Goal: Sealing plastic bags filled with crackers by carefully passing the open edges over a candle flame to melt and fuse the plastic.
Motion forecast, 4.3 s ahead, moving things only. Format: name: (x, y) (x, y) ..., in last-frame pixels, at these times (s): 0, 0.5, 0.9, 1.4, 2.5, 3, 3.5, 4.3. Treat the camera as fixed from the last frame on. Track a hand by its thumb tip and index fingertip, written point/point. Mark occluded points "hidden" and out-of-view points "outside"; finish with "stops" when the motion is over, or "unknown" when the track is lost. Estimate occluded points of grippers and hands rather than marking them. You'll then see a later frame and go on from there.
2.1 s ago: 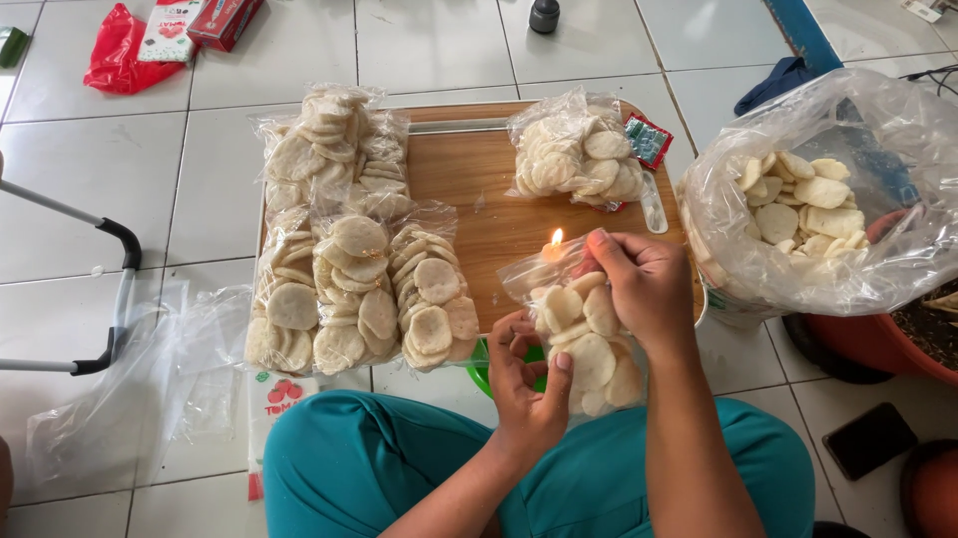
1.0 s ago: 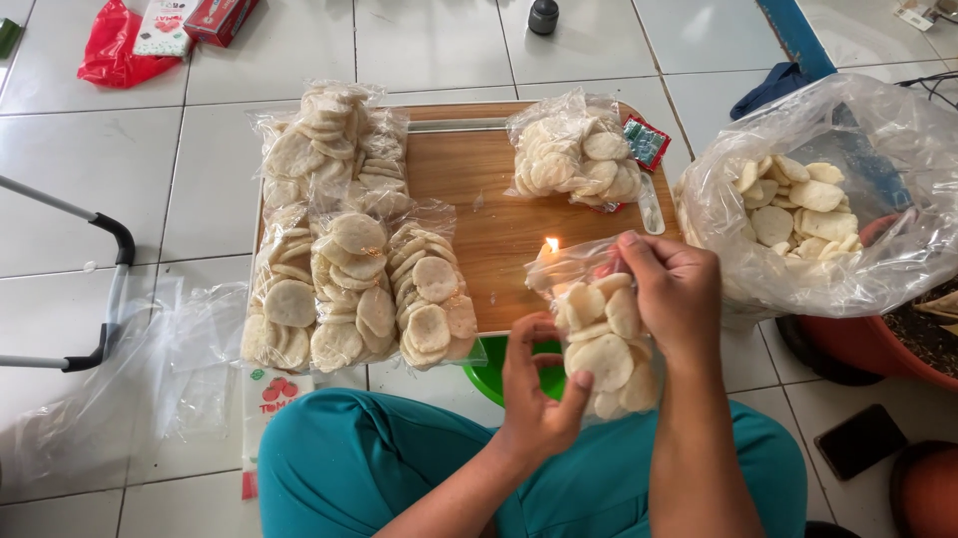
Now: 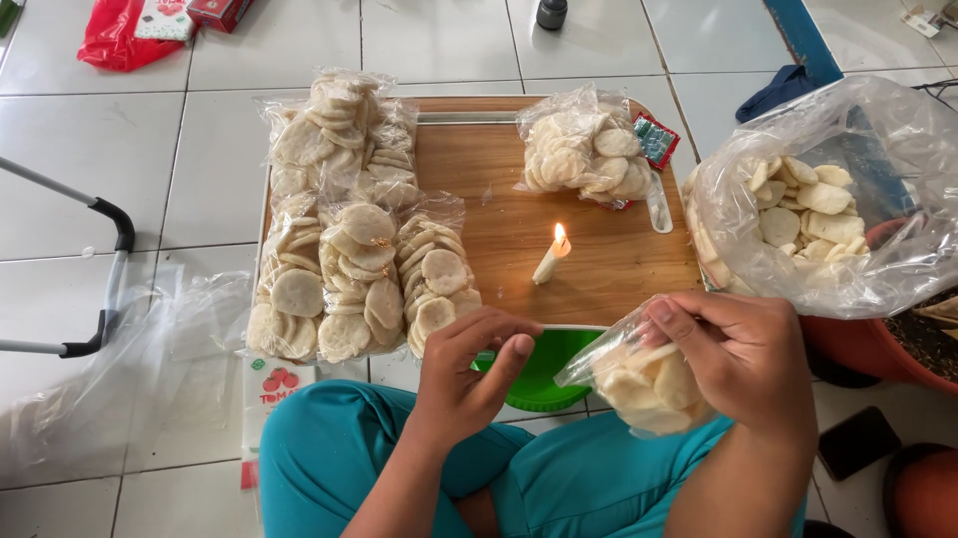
clear bag of white crackers: (647, 380) (633, 382) (579, 377) (560, 369) (546, 379) (540, 365) (568, 361) (584, 358)
left hand: (529, 343)/(536, 335) (529, 353)/(532, 359) (559, 343)/(566, 335) (549, 343)/(552, 348) (530, 320)/(549, 326) (484, 309)/(517, 316) (457, 345)/(526, 315) (508, 325)/(534, 336)
right hand: (658, 314)/(650, 311) (659, 313)/(652, 309) (591, 320)/(585, 346) (602, 327)/(595, 341) (594, 347)/(588, 349) (579, 329)/(568, 326) (586, 298)/(577, 319) (572, 271)/(562, 298)

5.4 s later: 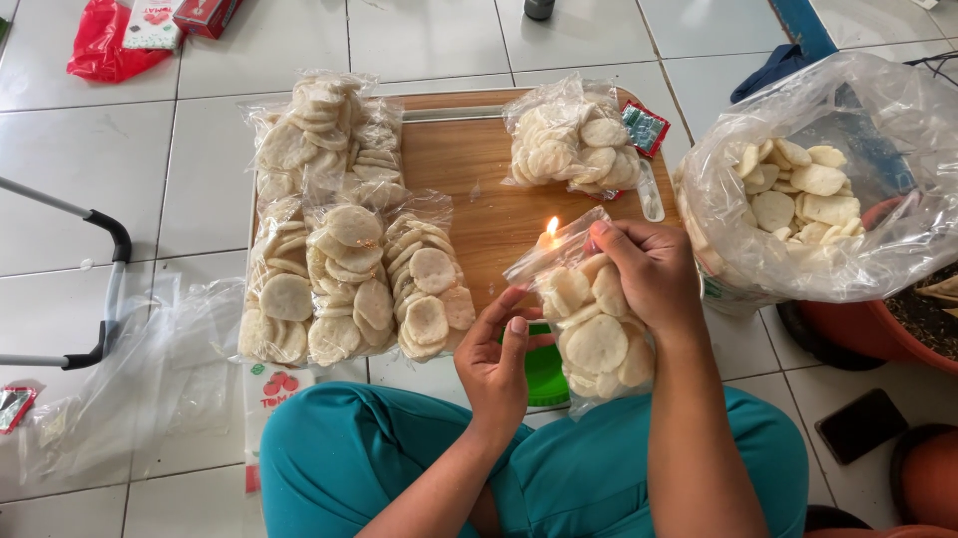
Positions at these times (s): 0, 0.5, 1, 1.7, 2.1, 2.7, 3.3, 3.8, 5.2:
clear bag of white crackers: (593, 323) (618, 311) (580, 329) (604, 314) (623, 342) (653, 444) (662, 488) (632, 477) (602, 498)
left hand: (521, 317)/(517, 281) (521, 318)/(521, 284) (440, 330)/(438, 293) (421, 330)/(423, 295) (507, 350)/(501, 304) (602, 472)/(593, 461) (619, 507)/(590, 446) (597, 506)/(565, 438) (572, 455)/(591, 443)
right hand: (601, 227)/(591, 253) (639, 212)/(626, 229) (583, 237)/(573, 263) (618, 218)/(602, 245) (620, 290)/(609, 308) (676, 439)/(661, 434) (675, 476)/(658, 469) (639, 475)/(621, 463) (615, 481)/(646, 445)

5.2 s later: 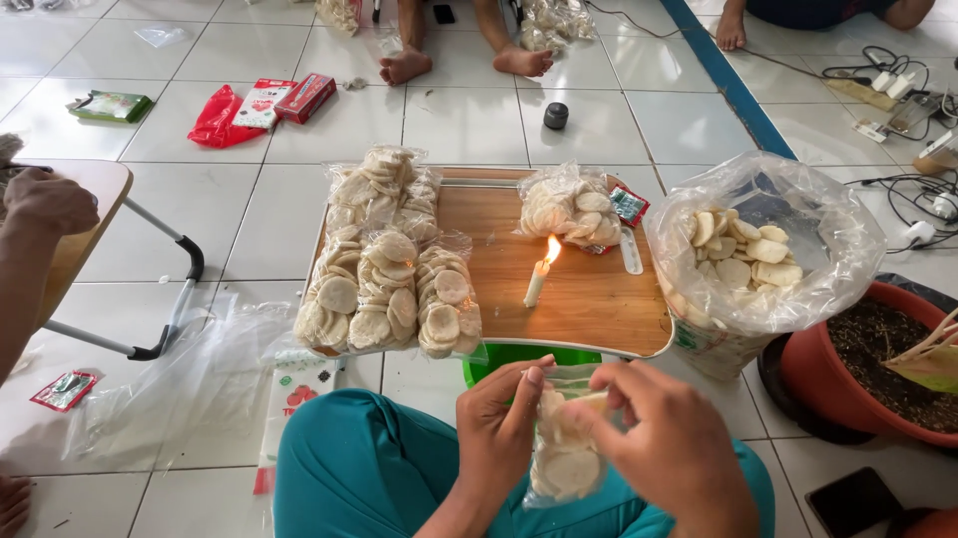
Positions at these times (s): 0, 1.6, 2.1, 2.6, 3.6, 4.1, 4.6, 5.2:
clear bag of white crackers: (564, 441) (531, 169) (502, 198) stops
clear bag of white crackers: (374, 181) (374, 181) (374, 181) (374, 181) (398, 175) (382, 157) (417, 401) (515, 458)
right hand: (571, 414)/(598, 392) (557, 97)/(545, 106) (515, 131)/(523, 118) (592, 148)/(602, 109) (675, 267)/(678, 253) (671, 271)/(669, 262) (525, 417)/(510, 345) (537, 447)/(534, 452)

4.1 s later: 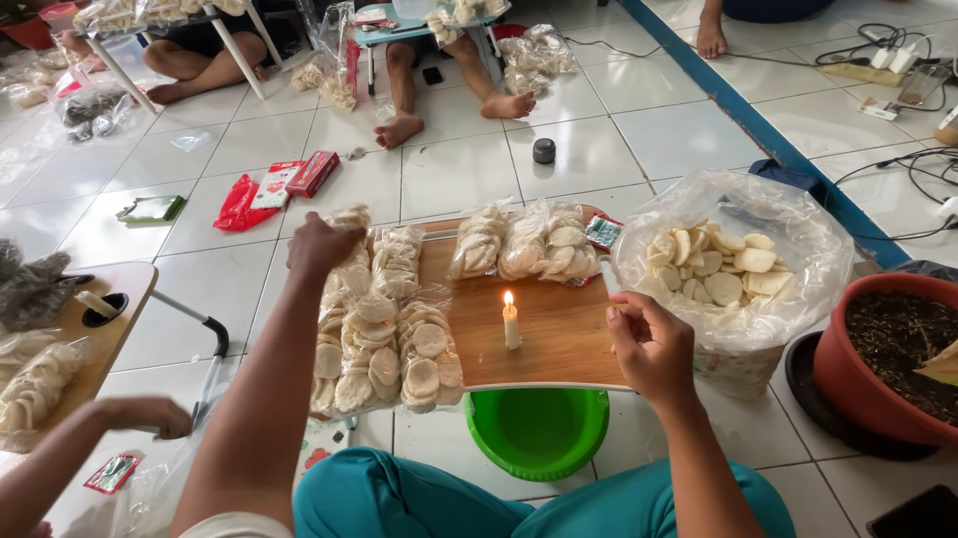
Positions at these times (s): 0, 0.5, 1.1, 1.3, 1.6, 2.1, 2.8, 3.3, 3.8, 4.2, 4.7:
clear bag of white crackers: (343, 229) (368, 476) outside (462, 528) (455, 502) (504, 465) (483, 453) (461, 444) (466, 439) (481, 417) (478, 371)
left hand: (366, 232)/(317, 223) (355, 489)/(396, 432) outside/(490, 500) (480, 495)/(486, 484) (470, 455)/(485, 456) (515, 443)/(520, 432) (498, 431)/(498, 427) (480, 416)/(494, 407) (504, 428)/(493, 404) (511, 408)/(511, 410) (502, 369)/(501, 367)
right hand: (613, 310)/(610, 301) (451, 492)/(440, 414) (486, 516)/(485, 521) (484, 487)/(494, 490) (513, 464)/(511, 460) (538, 431)/(537, 419) (537, 405)/(542, 413) (516, 419)/(505, 408) (519, 419)/(514, 411) (529, 402)/(533, 374) (536, 353)/(528, 359)

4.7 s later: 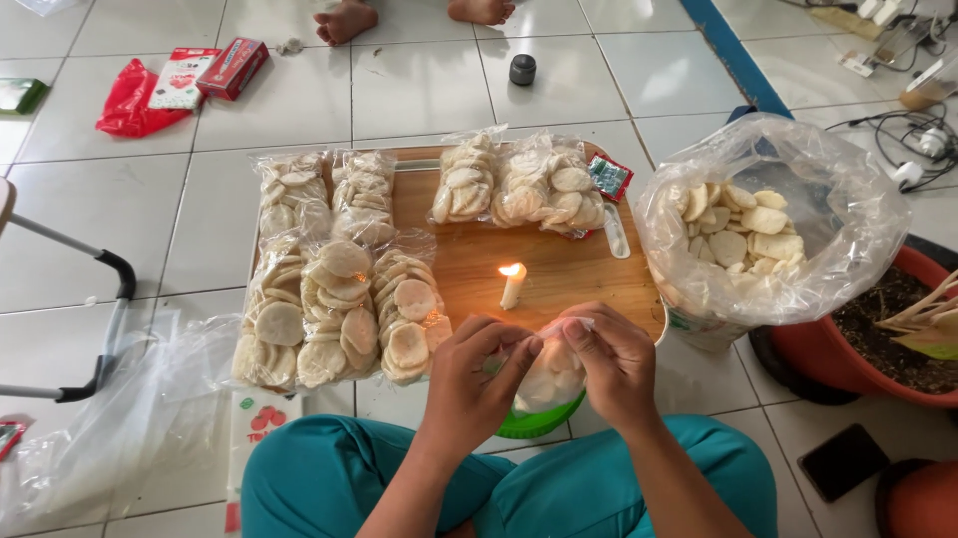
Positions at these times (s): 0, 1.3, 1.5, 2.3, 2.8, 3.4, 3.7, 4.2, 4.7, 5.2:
clear bag of white crackers: (548, 374) (539, 338) (526, 341) (510, 335) (565, 312) (513, 358) (514, 346) (571, 343) (509, 365) (559, 349)
left hand: (536, 348)/(531, 344) (499, 336)/(497, 348) (479, 330)/(480, 331) (460, 315)/(451, 303) (497, 329)/(487, 298) (466, 318)/(474, 331) (468, 302)/(479, 315) (533, 276)/(537, 291) (451, 295)/(458, 310) (512, 274)/(518, 294)
right hand: (570, 327)/(556, 332) (551, 285)/(550, 278) (550, 291)/(549, 281) (540, 279)/(540, 267) (603, 251)/(607, 247) (526, 289)/(527, 280) (542, 274)/(541, 277) (614, 262)/(610, 274) (533, 274)/(530, 284) (594, 261)/(590, 271)

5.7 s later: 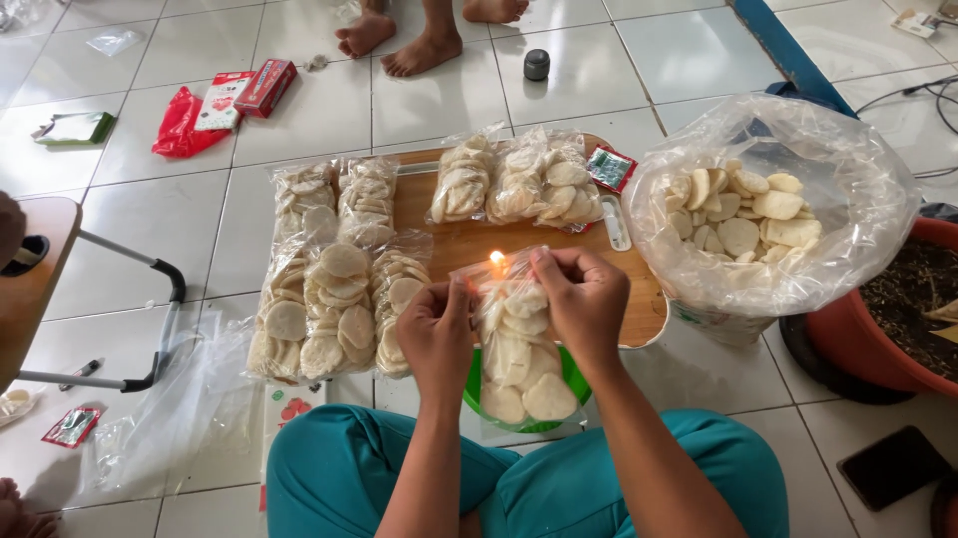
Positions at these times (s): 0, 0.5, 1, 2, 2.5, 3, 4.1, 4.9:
clear bag of white crackers: (519, 342) (453, 381) (549, 348) (512, 347) (556, 340) (511, 385) (419, 502) (523, 494)
left hand: (463, 279)/(472, 298) (392, 318)/(405, 337) (493, 278)/(506, 294) (452, 290)/(466, 305) (498, 275)/(509, 292) (496, 344)/(486, 330) (393, 460)/(392, 481) (481, 462)/(475, 439)
right hand: (537, 253)/(535, 263) (469, 293)/(467, 303) (576, 256)/(575, 266) (535, 264)/(533, 271) (583, 251)/(580, 261) (496, 323)/(499, 333) outside/(394, 487) (514, 417)/(512, 408)

